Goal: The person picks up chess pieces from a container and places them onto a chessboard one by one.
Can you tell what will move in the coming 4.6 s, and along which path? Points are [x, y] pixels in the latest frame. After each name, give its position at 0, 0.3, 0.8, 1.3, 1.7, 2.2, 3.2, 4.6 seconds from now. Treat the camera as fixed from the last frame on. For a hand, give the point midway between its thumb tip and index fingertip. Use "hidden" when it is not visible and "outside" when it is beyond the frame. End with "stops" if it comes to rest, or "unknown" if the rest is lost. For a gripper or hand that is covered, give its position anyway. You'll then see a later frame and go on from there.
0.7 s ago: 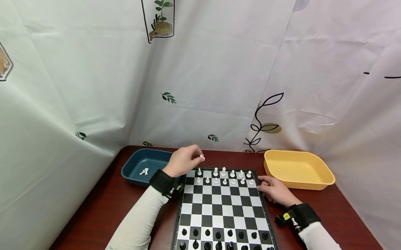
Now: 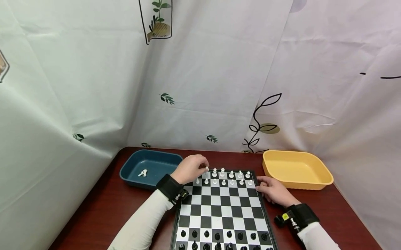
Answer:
left hand: [209, 170] [209, 171] [209, 174] [209, 174] [209, 172] [205, 164] [168, 153] [146, 171]

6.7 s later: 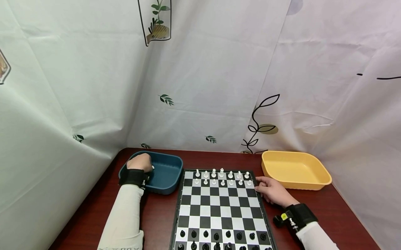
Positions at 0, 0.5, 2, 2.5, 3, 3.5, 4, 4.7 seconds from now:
white chess rook: [153, 167] [155, 165] [167, 152] [180, 154] [191, 162] [190, 169] [190, 174] [190, 174]
left hand: [149, 170] [151, 167] [168, 152] [181, 154] [192, 161] [192, 170] [189, 174] [188, 173]

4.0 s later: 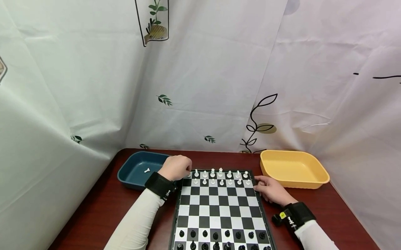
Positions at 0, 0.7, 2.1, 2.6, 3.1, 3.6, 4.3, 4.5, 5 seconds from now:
white chess pawn: [147, 170] [147, 170] hidden hidden hidden hidden hidden hidden [151, 163]
left hand: [188, 174] [187, 173] [170, 156] [156, 160] [150, 172] [148, 175] [146, 172] [146, 171] [147, 166]

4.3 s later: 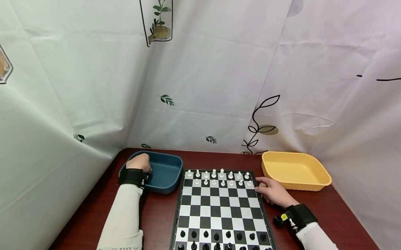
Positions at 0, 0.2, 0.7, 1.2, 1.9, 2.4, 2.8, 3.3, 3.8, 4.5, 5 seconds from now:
white chess pawn: hidden hidden [153, 163] [157, 157] [169, 148] [179, 153] [185, 161] [190, 171] hidden hidden hidden
left hand: [148, 171] [147, 170] [149, 166] [155, 161] [170, 150] [179, 155] [185, 162] [190, 174] [186, 177] stops

